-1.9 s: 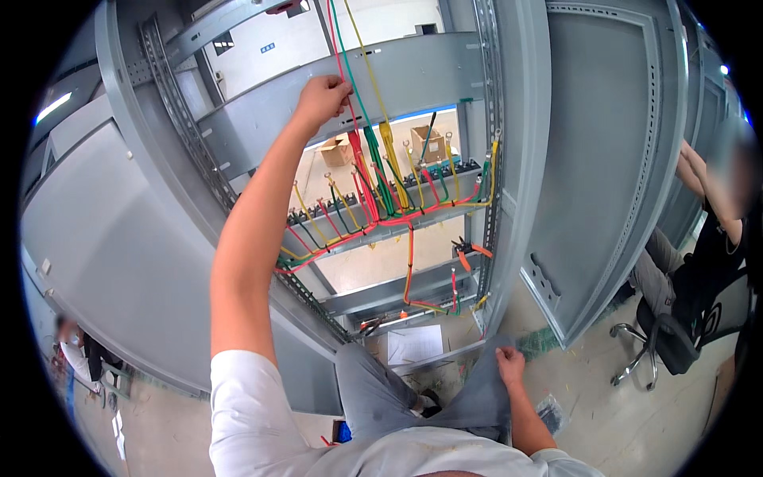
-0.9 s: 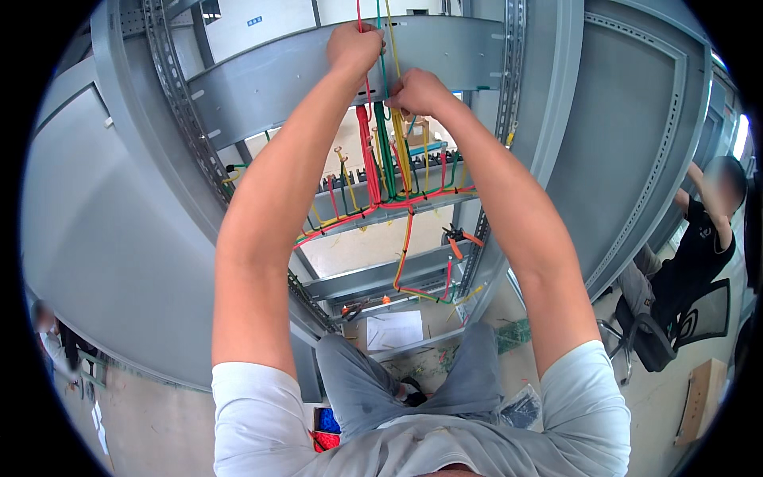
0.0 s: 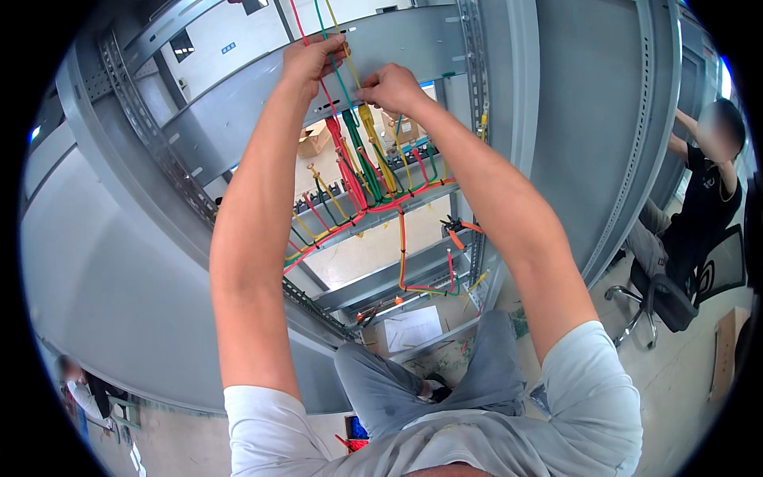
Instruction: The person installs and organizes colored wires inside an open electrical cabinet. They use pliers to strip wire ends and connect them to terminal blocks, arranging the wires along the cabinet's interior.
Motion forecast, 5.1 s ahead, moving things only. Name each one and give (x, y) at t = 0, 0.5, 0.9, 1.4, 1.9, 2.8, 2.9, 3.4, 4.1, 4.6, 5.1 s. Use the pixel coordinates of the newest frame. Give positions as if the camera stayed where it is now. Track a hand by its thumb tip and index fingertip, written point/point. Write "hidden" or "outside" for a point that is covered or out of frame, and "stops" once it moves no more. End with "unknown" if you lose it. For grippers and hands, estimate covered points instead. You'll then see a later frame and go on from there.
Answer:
left hand: (343, 37)/(338, 38) (341, 35)/(336, 37) (315, 37)/(316, 42) (303, 41)/(309, 41) (286, 46)/(290, 48) (256, 54)/(246, 56) (259, 54)/(250, 54) (261, 62)/(249, 67) unknown
right hand: (358, 96)/(366, 92) (354, 98)/(366, 103) (348, 100)/(353, 97) (426, 261)/(430, 258) (473, 335)/(476, 334) (468, 333)/(471, 334) (469, 332)/(472, 333) (473, 335)/(477, 336) (496, 341)/(500, 344) (525, 365)/(530, 365) (594, 378)/(597, 382)

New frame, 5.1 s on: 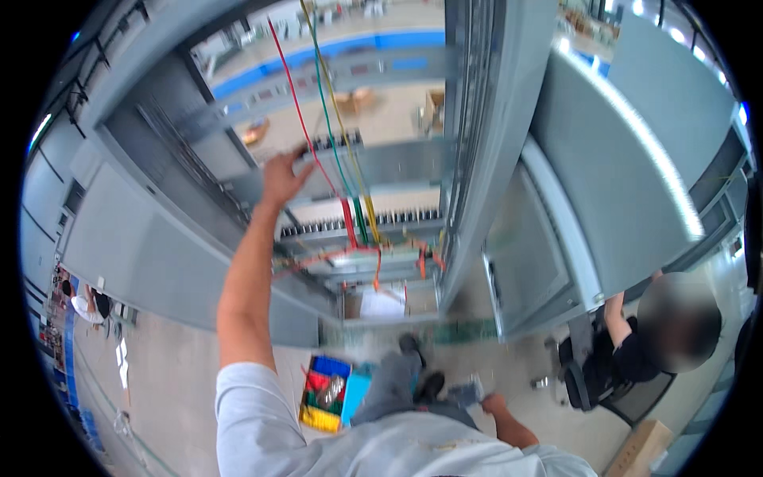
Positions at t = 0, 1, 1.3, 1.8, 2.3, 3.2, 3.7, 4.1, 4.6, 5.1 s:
orange-handled wire strippers: (427, 258) (427, 258) (427, 258) (431, 251) (434, 252) (338, 389) (366, 444) (369, 439) (367, 445) outside
black-handled cable cutters: (354, 283) (354, 283) (354, 283) (354, 283) (354, 283) (354, 283) (354, 283) (362, 286) (366, 332) (460, 408)
left hand: (313, 167)/(304, 148) (376, 433)/(372, 433) (374, 453)/(375, 455) (384, 470)/(387, 472) (376, 433)/(378, 432) (340, 389)/(350, 383) (366, 445)/(375, 439) (373, 441)/(384, 436) (365, 444)/(375, 439) (351, 469)/(362, 470)
right hand: (481, 401)/(483, 405) (478, 380)/(484, 383) (463, 328)/(467, 330) (430, 258)/(442, 253) (435, 261)/(442, 249) (356, 399)/(348, 385) (355, 320)/(359, 323) (362, 275)/(363, 284) (373, 333)/(376, 335) (464, 413)/(473, 414)

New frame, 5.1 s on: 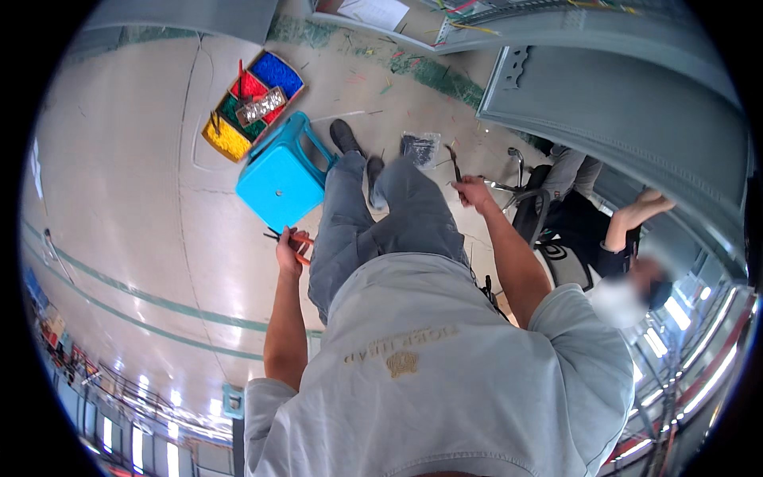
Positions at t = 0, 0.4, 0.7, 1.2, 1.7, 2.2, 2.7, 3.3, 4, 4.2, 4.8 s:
orange-handled wire strippers: (290, 242) (289, 287) (274, 306) (255, 341) (282, 362) (220, 362) (167, 341) (129, 291) (67, 218) (69, 217) (42, 156)
black-handled cable cutters: (458, 174) (448, 239) (441, 262) (373, 277) (278, 294) (263, 259) (174, 228) (219, 236) (111, 225) (118, 196) hidden
left hand: (284, 227)/(296, 228) (283, 271)/(291, 269) (271, 292)/(278, 286) (251, 330)/(258, 325) (276, 346)/(283, 347) (215, 351)/(221, 349) (164, 331)/(170, 328) (134, 282)/(140, 285) (70, 209)/(75, 208) (72, 207)/(77, 209) (47, 153)/(49, 157)
right hand: (450, 182)/(459, 188) (438, 233)/(446, 240) (432, 248)/(439, 254) (378, 258)/(385, 263) (291, 275)/(299, 274) (277, 246)/(284, 249) (198, 220)/(204, 221) (241, 222)/(245, 229) (140, 213)/(142, 221) (145, 187)/(146, 194) (76, 88)/(79, 88)

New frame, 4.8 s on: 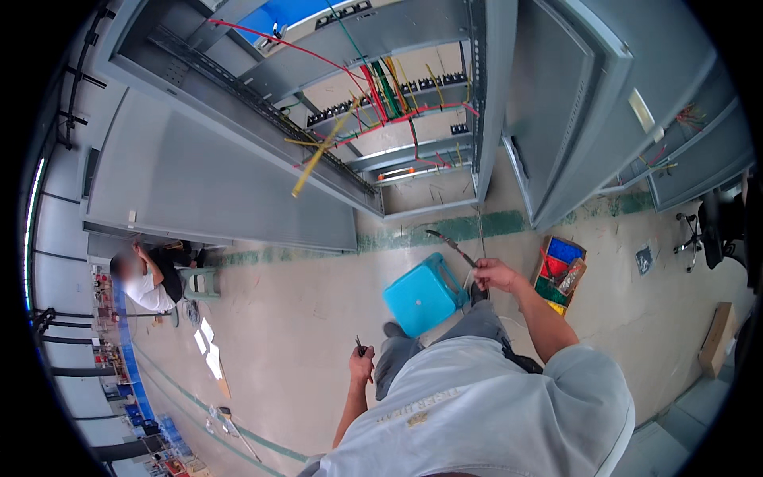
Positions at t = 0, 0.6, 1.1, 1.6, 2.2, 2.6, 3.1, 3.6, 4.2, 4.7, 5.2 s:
orange-handled wire strippers: (360, 349) (339, 264) (365, 243) (391, 239) (436, 223) (430, 226) (442, 223) (441, 224) (446, 224) (441, 225) (439, 225)
black-handled cable cutters: (459, 252) (400, 275) (371, 231) (401, 232) (450, 221) (443, 224) (456, 222) stops
long yellow wire: (320, 153) (320, 153) (320, 153) (320, 153) (320, 153) (320, 153) (352, 94) (380, 87) (381, 45) stops
left hand: (371, 347)/(370, 351) (347, 259)/(352, 259) (369, 236)/(376, 232) (388, 229)/(400, 230) (395, 157)/(390, 148) (354, 55)/(353, 56) (354, 40)/(349, 43) (377, 38)/(376, 40) (384, 17)/(376, 21) (368, 45)/(361, 52) (378, 39)/(377, 49)
right hand: (474, 273)/(476, 274) (405, 290)/(405, 284) (369, 237)/(374, 239) (402, 238)/(404, 236) (441, 228)/(442, 226) (436, 231)/(436, 230) (449, 228)/(451, 228) (446, 230)/(448, 229) (453, 229)/(455, 229) (446, 231)/(449, 231) (446, 231)/(448, 231)

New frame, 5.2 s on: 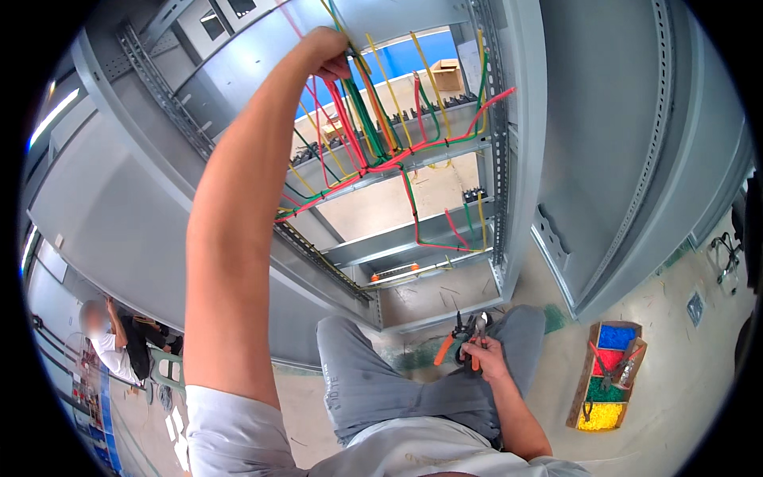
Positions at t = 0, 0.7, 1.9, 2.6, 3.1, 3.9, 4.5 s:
orange-handled wire strippers: (457, 336) (461, 342) (388, 319) (429, 331) (429, 331) hidden hidden
black-handled cable cutters: (477, 333) (486, 337) (479, 328) (488, 320) (492, 324) (431, 306) (286, 228)
bunch of red, green and yellow wires: (284, 215) (284, 215) (284, 215) (284, 215) (242, 203) (253, 172) (248, 165)
left hand: (351, 45)/(349, 60) (356, 147)/(356, 141) (385, 318)/(396, 316) (425, 300)/(421, 302) (276, 212)/(276, 203) (278, 168)/(287, 164) (270, 159)/(276, 156)
right hand: (467, 345)/(471, 344) (473, 348)/(475, 346) (482, 334)/(472, 327) (486, 322)/(481, 326) (488, 327)/(484, 330) (424, 328)/(421, 320) (291, 255)/(299, 245)

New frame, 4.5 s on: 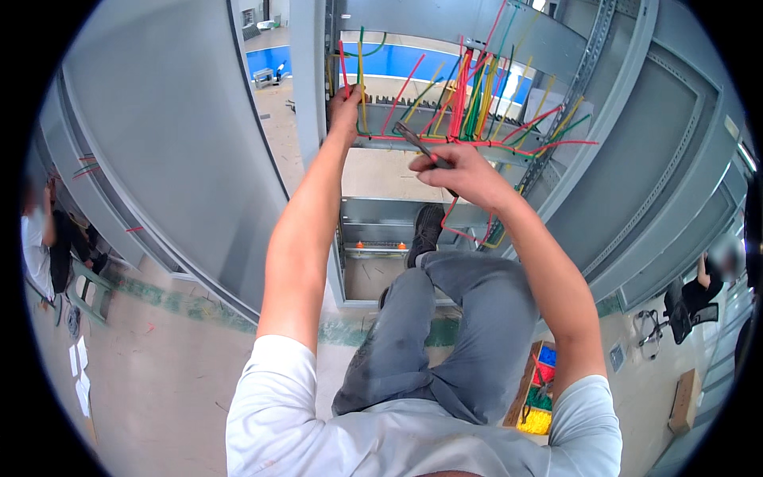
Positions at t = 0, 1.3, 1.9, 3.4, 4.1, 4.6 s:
black-handled cable cutters: (424, 150) (386, 41) (388, 106) (372, 75) (378, 78) (372, 86)
bunch of red, green and yellow wires: (354, 78) (360, 71) (358, 61) (359, 49) (370, 46) (373, 49)
left hand: (359, 86)/(364, 87) (367, 76)/(369, 73) (366, 75)/(369, 70) (354, 83)/(367, 83) (348, 84)/(364, 85) (348, 86)/(363, 79)
right hand: (425, 176)/(420, 172) (408, 48)/(395, 46) (395, 136)/(383, 126) (392, 76)/(352, 70) (400, 80)/(353, 74) (388, 84)/(358, 82)

